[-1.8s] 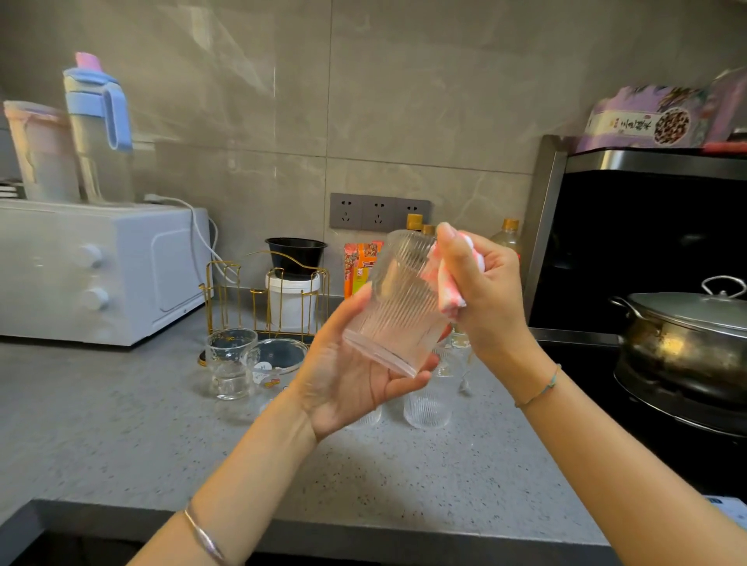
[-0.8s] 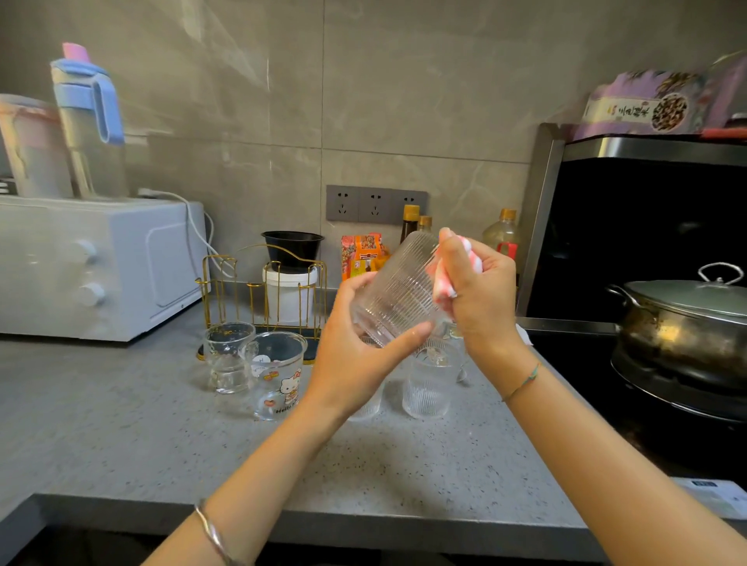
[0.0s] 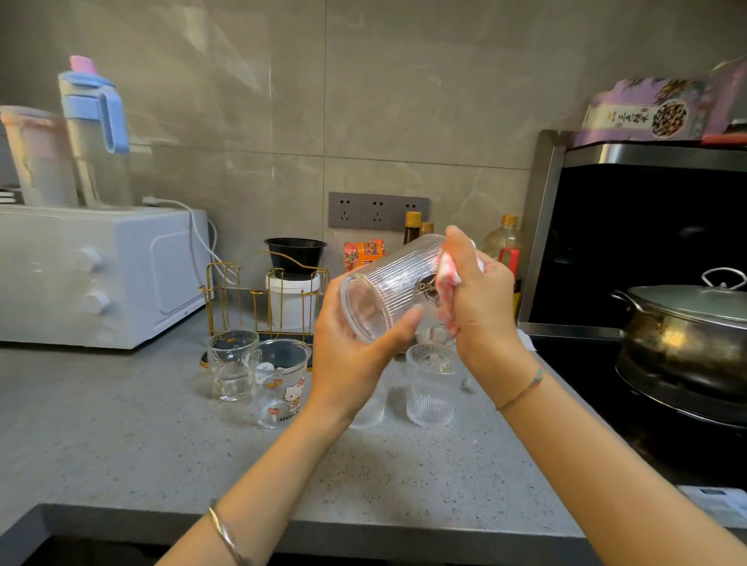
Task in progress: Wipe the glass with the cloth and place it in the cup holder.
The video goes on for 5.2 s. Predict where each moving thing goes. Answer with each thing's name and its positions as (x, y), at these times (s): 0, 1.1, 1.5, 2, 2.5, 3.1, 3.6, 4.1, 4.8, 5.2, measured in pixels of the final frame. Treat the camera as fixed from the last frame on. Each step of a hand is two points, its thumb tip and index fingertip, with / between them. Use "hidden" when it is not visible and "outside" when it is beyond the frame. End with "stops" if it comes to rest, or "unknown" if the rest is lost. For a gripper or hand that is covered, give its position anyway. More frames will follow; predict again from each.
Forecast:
ribbed clear glass: (397, 288) (370, 310) (370, 311) (305, 303) (274, 250) (213, 197) (228, 233) (230, 273) (231, 284) (230, 292)
pink and white striped cloth: (451, 277) (419, 301) (428, 312) (368, 318) (339, 255) (279, 190) (272, 219) (278, 238) (270, 250) (266, 250)
left hand: (419, 314)/(382, 267) (377, 283)/(402, 283) (403, 331)/(345, 256) (280, 263)/(313, 282) (266, 205)/(276, 222) (214, 155)/(206, 179) (236, 215)/(228, 213) (238, 260)/(234, 250) (235, 280)/(249, 264) (236, 280)/(247, 270)
right hand: (453, 229)/(454, 283) (416, 259)/(411, 315) (407, 248)/(416, 297) (349, 300)/(345, 300) (325, 216)/(315, 234) (263, 166)/(260, 185) (258, 201)/(256, 212) (265, 217)/(265, 229) (258, 230)/(257, 239) (254, 229)/(253, 241)

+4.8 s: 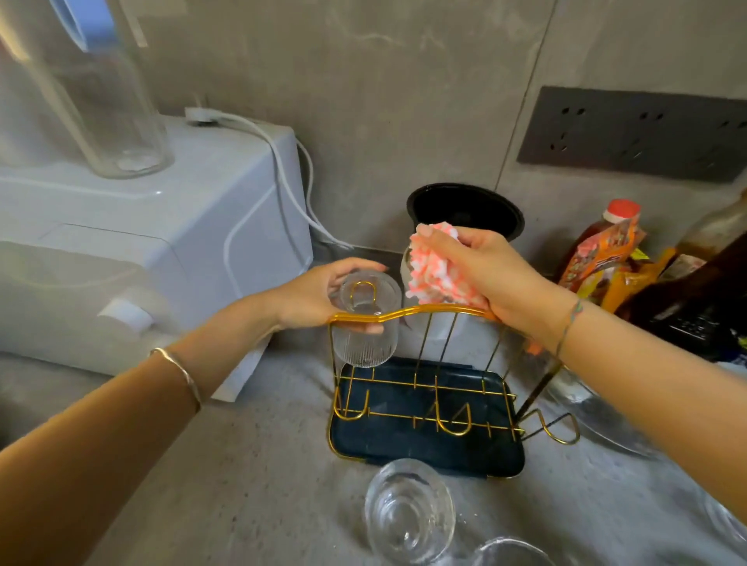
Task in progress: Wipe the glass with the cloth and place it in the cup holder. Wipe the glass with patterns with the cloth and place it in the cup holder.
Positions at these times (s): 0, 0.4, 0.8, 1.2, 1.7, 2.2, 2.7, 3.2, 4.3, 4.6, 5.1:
pink and white striped cloth: (441, 270) (436, 274) (434, 269) (537, 254) outside outside outside outside outside outside outside
Hello Kitty patterned glass: (510, 555) (510, 555) (510, 555) (510, 555) (510, 555) (510, 555) (510, 555) (485, 561) outside outside outside
left hand: (380, 332)/(390, 272) (376, 318)/(387, 283) (366, 280)/(368, 266) (460, 218)/(467, 227) outside outside outside outside outside outside outside
right hand: (419, 226)/(410, 237) (414, 232)/(407, 245) (409, 232)/(407, 245) (529, 184)/(497, 206) outside/(745, 515) outside outside outside outside outside unknown

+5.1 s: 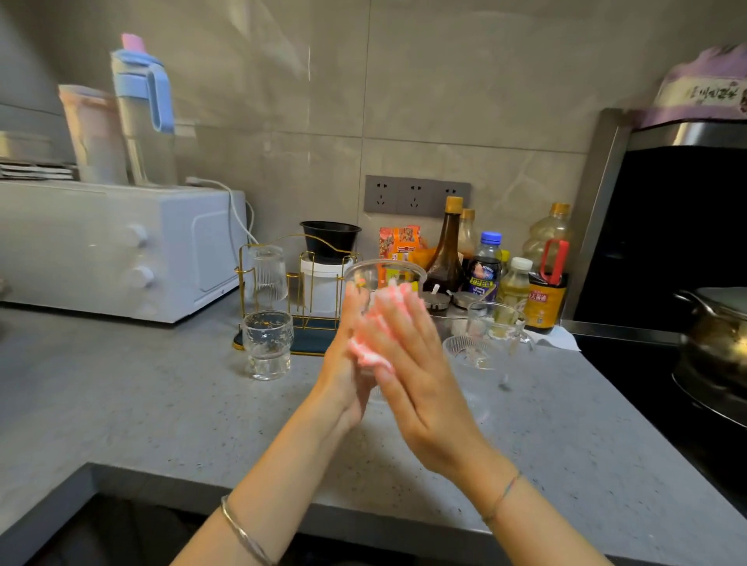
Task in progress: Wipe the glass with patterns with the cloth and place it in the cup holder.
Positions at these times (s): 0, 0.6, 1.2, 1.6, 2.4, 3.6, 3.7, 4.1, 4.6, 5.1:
pink and white striped cloth: (381, 327) (396, 316) (400, 264) (387, 296) (400, 283) (406, 305) (415, 283) (391, 313) (407, 285) (387, 313)
Hello Kitty patterned glass: (384, 313) (381, 306) (386, 312) (382, 304) (389, 316) (405, 307) (400, 309) (383, 298) (392, 305) (382, 303)
left hand: (357, 285)/(406, 299) (354, 274)/(410, 284) (375, 287)/(416, 296) (361, 282)/(408, 290) (378, 288)/(410, 290) (388, 290)/(429, 300) (389, 284)/(432, 300) (360, 273)/(417, 285) (384, 282)/(424, 291) (359, 282)/(409, 289)
right hand: (378, 351)/(364, 303) (392, 339)/(388, 288) (401, 280)/(391, 240) (387, 311)/(372, 272) (397, 302)/(396, 255) (400, 323)/(396, 273) (412, 298)/(409, 251) (392, 334)/(391, 284) (405, 295)/(402, 247) (385, 329)/(394, 272)

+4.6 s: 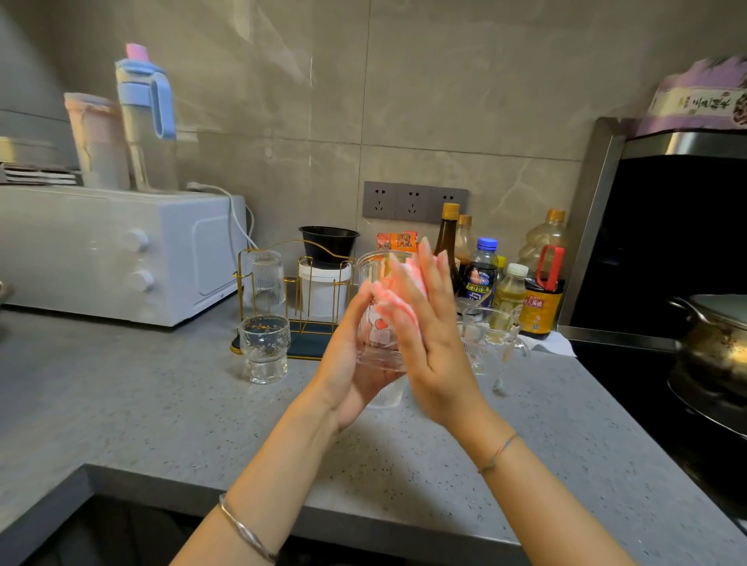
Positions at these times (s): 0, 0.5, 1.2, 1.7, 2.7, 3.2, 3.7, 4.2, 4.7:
pink and white striped cloth: (399, 292) (379, 319) (408, 266) (366, 329) (388, 316) (404, 280) (375, 310) (409, 276) (466, 262)
Hello Kitty patterned glass: (386, 310) (376, 308) (380, 314) (379, 304) (390, 298) (379, 305) (381, 298) (375, 307) (380, 327)
left hand: (377, 289)/(417, 298) (353, 288)/(402, 295) (358, 288)/(409, 297) (339, 280)/(399, 295) (364, 270)/(413, 287) (358, 279)/(415, 289) (353, 276)/(408, 284) (356, 286)/(404, 286) (358, 303)/(396, 312)
right hand: (397, 301)/(394, 255) (376, 335)/(386, 279) (411, 272)/(422, 224) (360, 347)/(361, 290) (378, 331)/(386, 278) (405, 284)/(415, 239) (368, 325)/(378, 272) (396, 278)/(422, 245) (471, 240)/(473, 246)

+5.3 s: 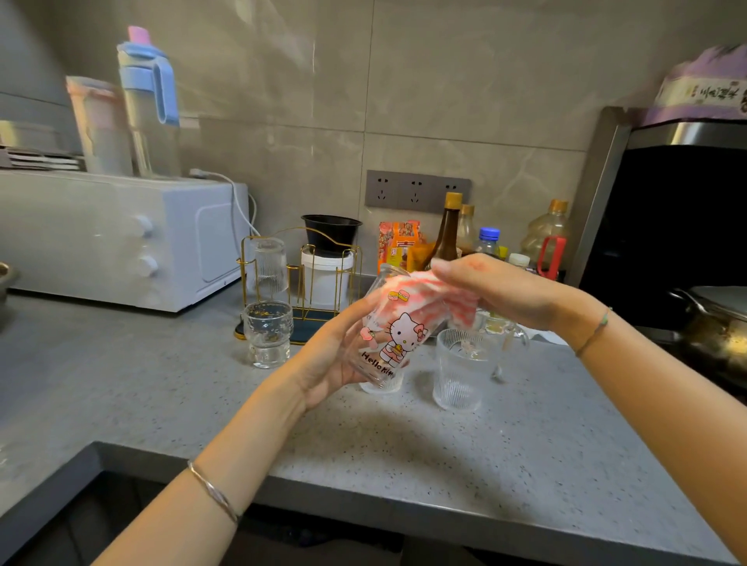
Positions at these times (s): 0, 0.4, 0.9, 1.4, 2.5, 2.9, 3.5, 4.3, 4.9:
pink and white striped cloth: (430, 301) (411, 328) (420, 319) (424, 305) (424, 291) (421, 296) (416, 306) (408, 305) (410, 306)
Hello Kitty patterned glass: (392, 329) (400, 331) (408, 320) (412, 306) (419, 294) (412, 293) (407, 294) (409, 304) (406, 302)
left hand: (385, 299)/(399, 306) (405, 296)/(419, 321) (408, 295)/(418, 314) (412, 278)/(417, 299) (423, 293)/(398, 272) (386, 263)/(396, 275) (379, 263)/(397, 280) (398, 290)/(383, 275) (390, 286)/(382, 272)
right hand: (418, 263)/(409, 305) (399, 345)/(393, 333) (401, 344)/(391, 321) (411, 340)/(398, 307) (411, 284)/(404, 284) (398, 280)/(389, 290) (390, 293)/(384, 297) (399, 275)/(382, 290) (395, 284)/(379, 294)

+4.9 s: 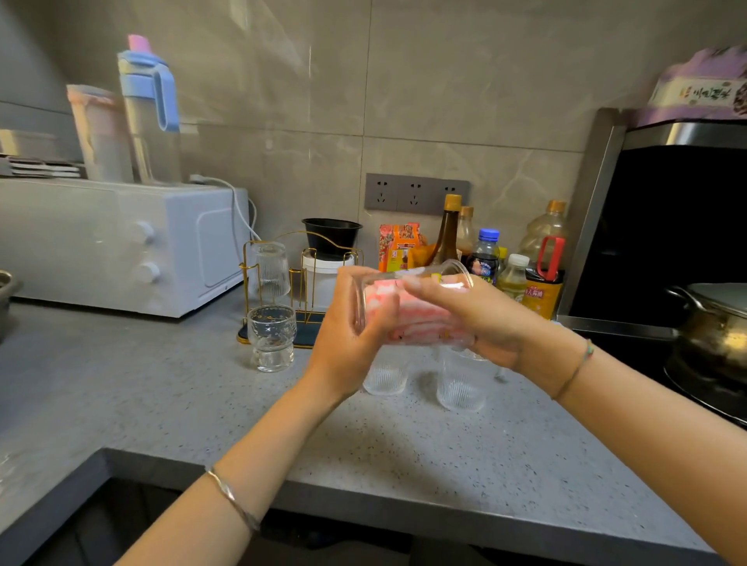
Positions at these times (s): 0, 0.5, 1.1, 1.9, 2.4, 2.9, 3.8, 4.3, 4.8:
pink and white striped cloth: (416, 308) (415, 312) (413, 322) (411, 286) (448, 296) (407, 286) (415, 265) (449, 263) (468, 301)
Hello Kitty patterned glass: (412, 305) (415, 304) (408, 320) (387, 300) (374, 305) (375, 298) (384, 287) (405, 295) (401, 337)
left hand: (397, 289)/(387, 275) (414, 301)/(391, 283) (388, 288)/(435, 325) (376, 265)/(416, 296) (366, 262)/(410, 292) (384, 250)/(433, 273) (383, 251)/(425, 263) (412, 263)/(446, 276) (417, 327)/(417, 318)
right hand: (401, 287)/(385, 296) (403, 269)/(393, 297) (408, 305)/(395, 314) (387, 295)/(383, 273) (437, 291)/(436, 245) (401, 308)/(393, 257) (418, 274)/(415, 221) (450, 246)/(433, 220) (452, 262)/(439, 267)

